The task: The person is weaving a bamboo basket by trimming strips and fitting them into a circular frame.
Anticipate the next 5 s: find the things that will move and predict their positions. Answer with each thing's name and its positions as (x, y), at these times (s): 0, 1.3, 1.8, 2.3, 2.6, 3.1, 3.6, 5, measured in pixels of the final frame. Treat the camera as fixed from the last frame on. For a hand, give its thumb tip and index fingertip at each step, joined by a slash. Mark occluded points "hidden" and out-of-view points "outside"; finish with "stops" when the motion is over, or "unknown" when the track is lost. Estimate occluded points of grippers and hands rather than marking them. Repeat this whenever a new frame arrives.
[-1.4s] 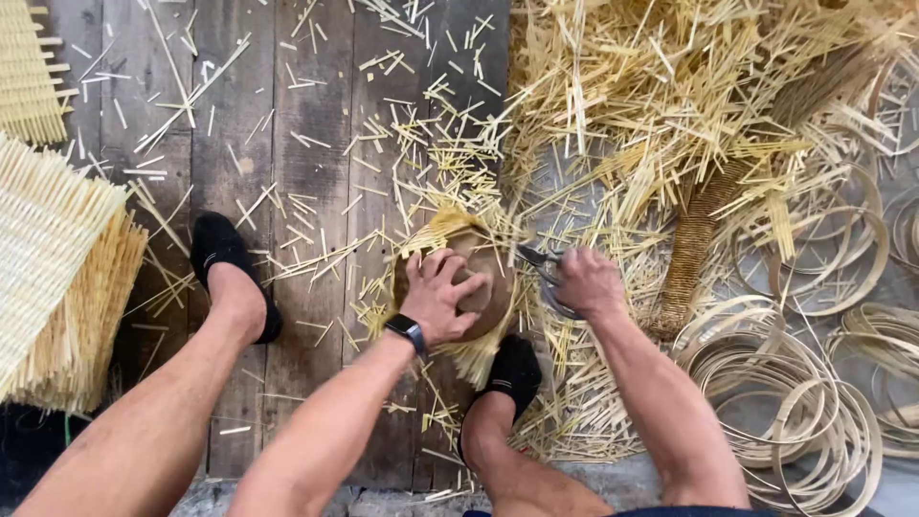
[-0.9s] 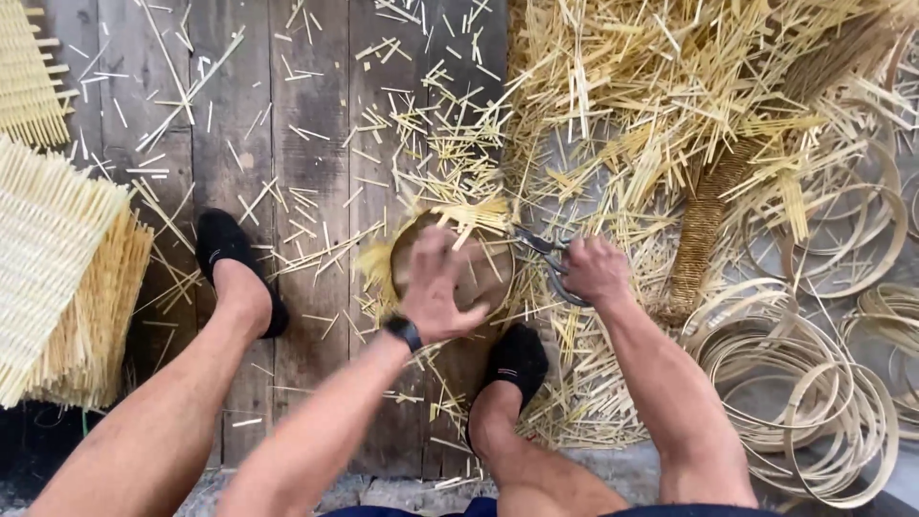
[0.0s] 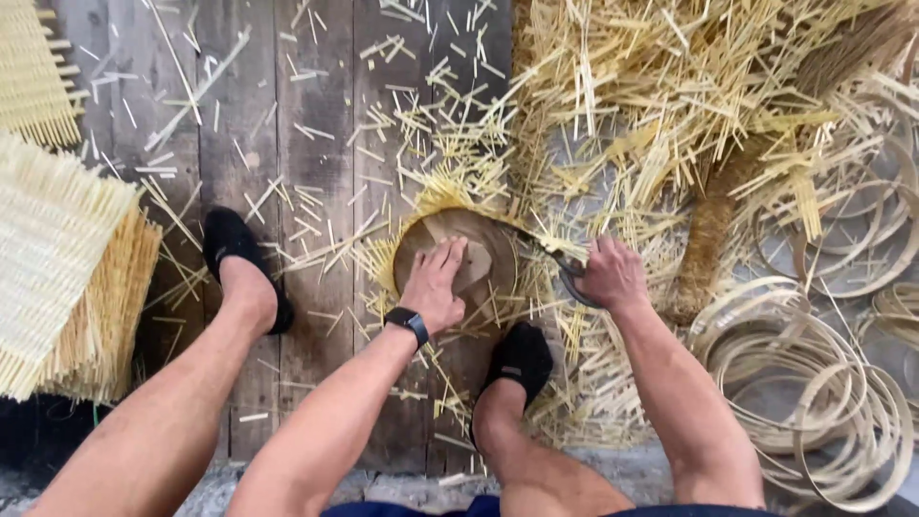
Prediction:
metal scissors: (563, 261) (547, 251) (552, 256) (548, 263) (538, 256) (531, 250) (567, 266) (595, 267)
round wooden mold with handle: (455, 267) (444, 263) (449, 267) (451, 272) (446, 277) (443, 283) (445, 260) (456, 301)
shallow round woven bamboo basket: (455, 267) (444, 263) (449, 267) (451, 272) (446, 277) (443, 283) (445, 260) (455, 301)
left hand: (455, 299)/(461, 237) (450, 327)/(472, 246) (469, 296)/(437, 224) (454, 298)/(469, 235) (444, 304)/(470, 245) (434, 305)/(475, 273) (476, 303)/(449, 222) (449, 239)/(441, 231)
right hand: (560, 268)/(593, 250) (571, 256)/(580, 253) (570, 258)/(584, 254) (557, 276)/(583, 254) (556, 256)/(565, 253) (548, 267)/(562, 267) (559, 287)/(598, 268) (508, 286)/(514, 290)

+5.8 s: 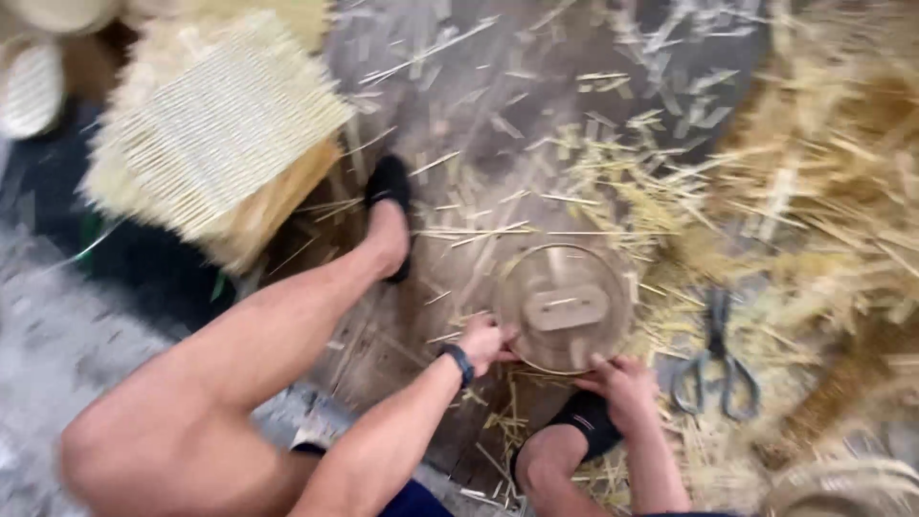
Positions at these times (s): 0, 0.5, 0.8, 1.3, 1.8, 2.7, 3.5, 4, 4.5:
round wooden mold with handle: (563, 307) (572, 309) (589, 302) (654, 338) (678, 362) (575, 274) (574, 280) hidden hidden
shallow round woven bamboo basket: (563, 307) (573, 306) (598, 298) (551, 301) outside outside outside hidden hidden
woven bamboo mat: (223, 126) (223, 126) (223, 126) (223, 126) (223, 126) (216, 105) outside (568, 282) (569, 281)
left hand: (522, 318)/(523, 313) (518, 300)/(520, 288) (539, 261)/(538, 266) (509, 261)/(502, 261) (614, 102)/(609, 122) (499, 218)/(505, 193) (475, 266)/(485, 258) (528, 289)/(520, 235) (513, 260)/(510, 247)
right hand: (594, 348)/(590, 351) (563, 349)/(626, 293) (555, 320)/(591, 277) (628, 350)/(665, 315) (656, 371)/(690, 341) (614, 306)/(600, 297) (678, 333)/(656, 324) (620, 321)/(623, 318) (631, 318)/(632, 311)

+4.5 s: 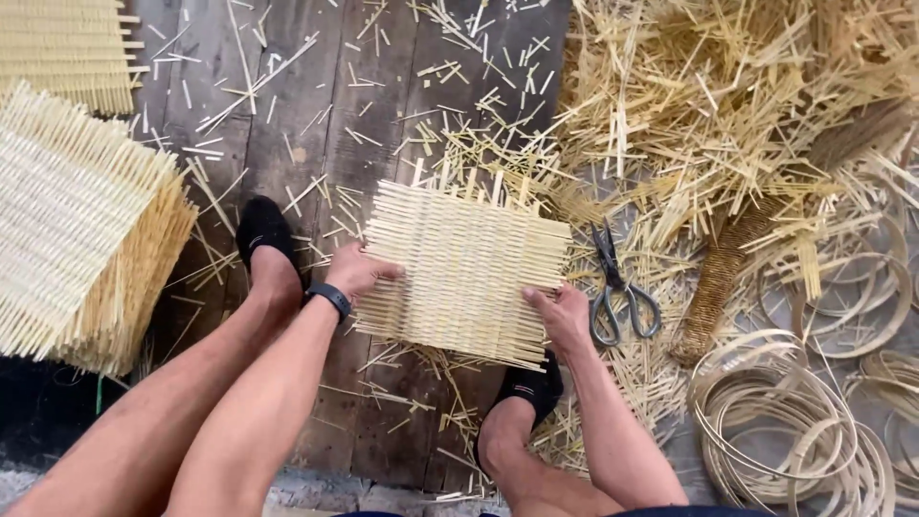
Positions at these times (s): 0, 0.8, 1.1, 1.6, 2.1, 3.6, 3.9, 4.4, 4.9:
woven bamboo mat: (462, 273) (458, 253) (460, 250) (468, 280) stops
thin bamboo hoop: hidden hidden (834, 465) (753, 314) (524, 338) (471, 284) (470, 282) (475, 286) (475, 298)
left hand: (404, 270)/(399, 257) (448, 333)/(483, 277) (448, 331)/(481, 275) (536, 246)/(540, 269) (469, 245)/(476, 281) (409, 261)/(405, 255) (412, 269)/(406, 266) (414, 276)/(407, 272) (413, 278)/(406, 273)
right hand: (525, 290)/(526, 282) (746, 441)/(766, 436) (783, 475)/(786, 468) (794, 445)/(786, 438) (604, 239)/(616, 281) (533, 291)/(546, 281) (536, 282)/(542, 274) (538, 286)/(548, 280) (543, 288)/(549, 286)

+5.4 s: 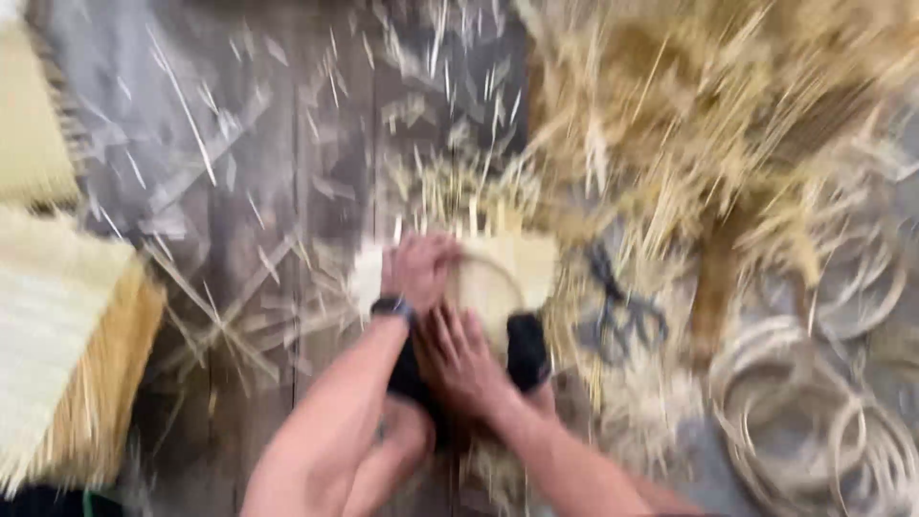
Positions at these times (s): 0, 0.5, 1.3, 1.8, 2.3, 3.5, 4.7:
metal scissors: (616, 302) (616, 302) (616, 302) (616, 302) (616, 302) (616, 302) (548, 275)
round wooden mold with handle: (442, 352) (434, 257) hidden hidden hidden (463, 264) (468, 276)
woven bamboo mat: (467, 287) (469, 193) (455, 294) (456, 291) (448, 298) (478, 278) (477, 284)
thin bamboo hoop: (467, 304) (463, 210) hidden hidden hidden hidden hidden
left hand: (463, 236)/(453, 223) (456, 263)/(460, 254) (461, 204)/(444, 204) (461, 206)/(445, 206) (395, 255)/(393, 262) (425, 318)/(444, 290) (491, 295)/(455, 237)
right hand: (432, 352)/(420, 313) (448, 367)/(443, 340) (484, 226)/(481, 221) (495, 211)/(500, 222) (408, 236)/(414, 240) (634, 321)/(655, 296) (546, 291)/(576, 289)

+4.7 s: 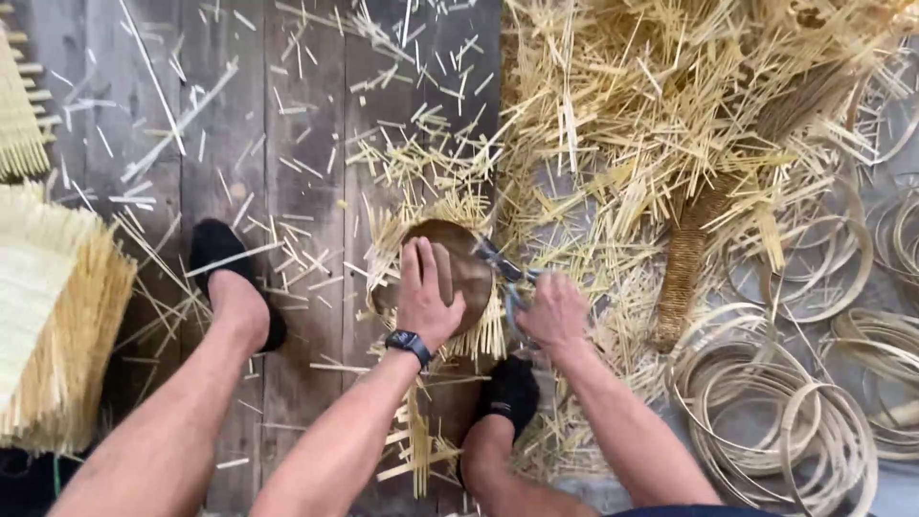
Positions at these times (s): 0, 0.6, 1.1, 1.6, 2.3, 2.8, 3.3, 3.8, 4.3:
metal scissors: (511, 276) (537, 272) (537, 285) (529, 290) (536, 302) (530, 291) (526, 285) (518, 301) (522, 296)
round wooden mold with handle: (434, 277) (436, 283) (441, 290) (451, 296) (425, 290) stops
woven bamboo mat: (434, 283) (433, 290) (437, 290) (448, 296) (425, 287) stops
left hand: (458, 296)/(420, 239) (446, 309)/(446, 238) (446, 303)/(445, 247) (433, 317)/(467, 270) (471, 327)/(419, 253) (459, 319)/(409, 246) (457, 316)/(416, 249) (452, 323)/(423, 250) (440, 328)/(434, 254)
right hand: (514, 292)/(545, 291) (549, 273)/(561, 274) (538, 291)/(566, 272) (524, 280)/(554, 263) (537, 297)/(555, 276) (548, 279)/(551, 277) (523, 307)/(536, 308) (527, 296)/(536, 293) (549, 290)/(551, 285)

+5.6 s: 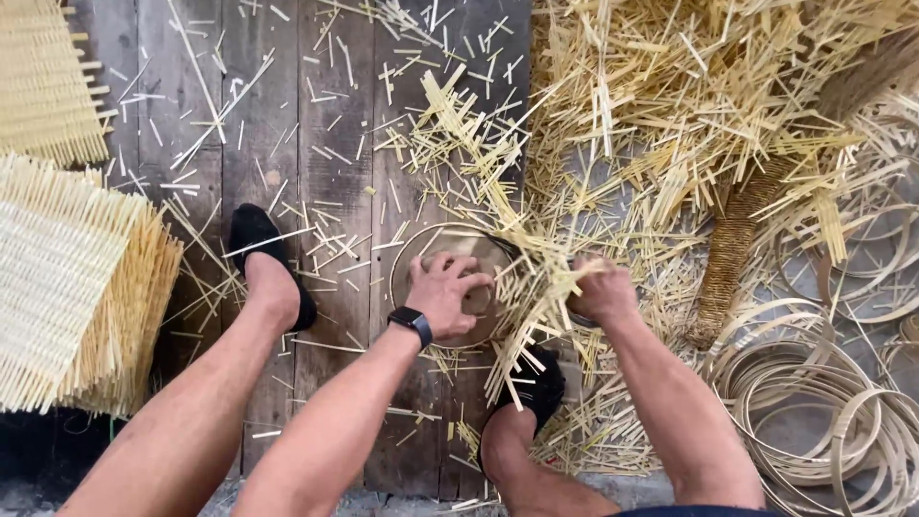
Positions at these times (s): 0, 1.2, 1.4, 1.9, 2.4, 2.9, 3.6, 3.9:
metal scissors: (563, 287) (663, 269) (667, 356) (678, 242) (634, 252) stops
round wooden mold with handle: (457, 284) (449, 270) (460, 269) (465, 274) (465, 274) (484, 295) (477, 296) (475, 293)
woven bamboo mat: (457, 284) (449, 270) (460, 269) (465, 274) (465, 274) (484, 295) (477, 296) (475, 293)
left hand: (471, 321)/(485, 279) (475, 276)/(444, 249) (473, 268)/(438, 241) (441, 226)/(423, 197) (473, 191)/(463, 207) (512, 226)/(491, 227) (432, 268)/(426, 267) (431, 270)/(422, 265)
right hand: (576, 297)/(586, 274) (641, 270)/(661, 289) (636, 358)/(647, 361) (662, 250)/(685, 265) (561, 284)/(568, 269) (536, 269)/(541, 272) (534, 309)/(533, 309) (533, 305)/(535, 309)

